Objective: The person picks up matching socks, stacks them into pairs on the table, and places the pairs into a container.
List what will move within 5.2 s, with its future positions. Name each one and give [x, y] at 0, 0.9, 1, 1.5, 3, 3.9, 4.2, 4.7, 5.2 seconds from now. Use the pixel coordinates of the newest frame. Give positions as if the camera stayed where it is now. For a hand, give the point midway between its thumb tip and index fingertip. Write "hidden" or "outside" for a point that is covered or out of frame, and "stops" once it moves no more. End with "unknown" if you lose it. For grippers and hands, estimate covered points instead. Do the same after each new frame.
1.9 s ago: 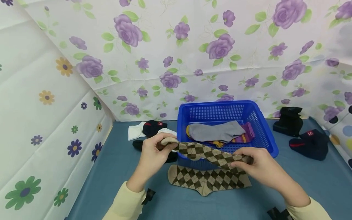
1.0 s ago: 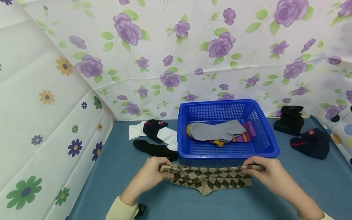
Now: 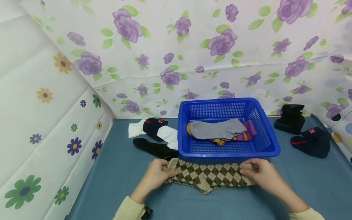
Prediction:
left hand: [172, 171] [173, 172] [172, 173] [172, 168] [183, 171] [171, 170] [174, 167] [176, 167] [176, 170]
right hand: [237, 167] [240, 167] [240, 168] [238, 169] [229, 176] [238, 169] [235, 167] [235, 174] [235, 177]

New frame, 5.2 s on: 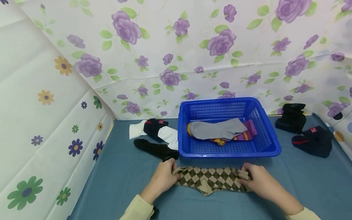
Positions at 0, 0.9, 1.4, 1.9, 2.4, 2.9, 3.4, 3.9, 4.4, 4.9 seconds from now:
brown argyle sock: [211, 179] [213, 167] [220, 139] [221, 126] [221, 127] [221, 129] stops
left hand: [177, 171] [174, 162] [183, 134] [188, 123] [192, 122] [193, 123] [196, 119] [195, 124] [195, 126] [195, 119]
right hand: [236, 177] [243, 165] [252, 136] [250, 122] [244, 120] [244, 120] [239, 119] [237, 128] [237, 129] [236, 125]

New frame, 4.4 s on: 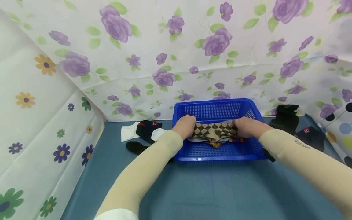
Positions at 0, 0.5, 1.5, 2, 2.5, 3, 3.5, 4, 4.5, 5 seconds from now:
navy sock with red stripe: [312, 137] [312, 137] [312, 137] [312, 137] [312, 137] [312, 137] [311, 144] [288, 141] [236, 158] [209, 175]
left hand: [190, 127] [190, 121] [187, 151] [189, 169] [190, 173] [189, 172] [188, 174] [193, 177] [197, 169] [193, 161]
right hand: [232, 131] [231, 127] [218, 157] [215, 172] [234, 152] [284, 132] [284, 147] [273, 136] [227, 154] [208, 167]

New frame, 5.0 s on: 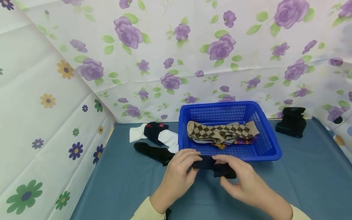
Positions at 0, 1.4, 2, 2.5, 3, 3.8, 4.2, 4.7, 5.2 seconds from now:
navy sock with red stripe: [212, 165] [206, 177] [206, 182] [206, 180] stops
left hand: [198, 160] [184, 158] [179, 172] [179, 170] [187, 176] [183, 170] [156, 134] [162, 135] [155, 130]
right hand: [213, 166] [221, 175] [225, 172] [227, 170] [220, 179] stops

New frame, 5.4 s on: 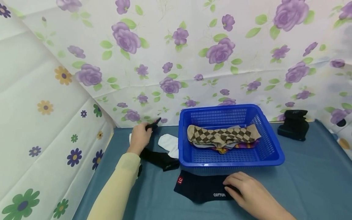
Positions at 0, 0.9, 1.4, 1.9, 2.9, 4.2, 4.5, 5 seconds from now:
navy sock with red stripe: [152, 125] [170, 132] [205, 167] [209, 175] [197, 168] [208, 181] [207, 180] [203, 168]
left hand: [150, 126] [167, 134] [203, 165] [214, 171] [192, 150] [211, 164] [201, 159] [178, 152]
right hand: [220, 186] [216, 169] [215, 162] [214, 165] [217, 170] [206, 172] [208, 178] [222, 168]

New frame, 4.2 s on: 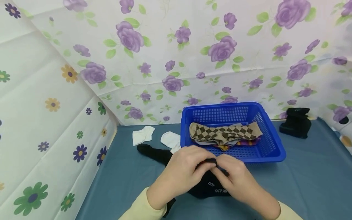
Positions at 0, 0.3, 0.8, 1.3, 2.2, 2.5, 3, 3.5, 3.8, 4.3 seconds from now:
navy sock with red stripe: [209, 174] [207, 174] [204, 162] [203, 174] [207, 184] stops
left hand: [212, 159] [203, 154] [180, 148] [179, 159] [182, 173] [182, 173] [182, 173] [182, 172] [183, 172] [197, 186]
right hand: [207, 167] [210, 173] [223, 163] [230, 171] [224, 181] [223, 178] [223, 179] [225, 178] [225, 179] [220, 187]

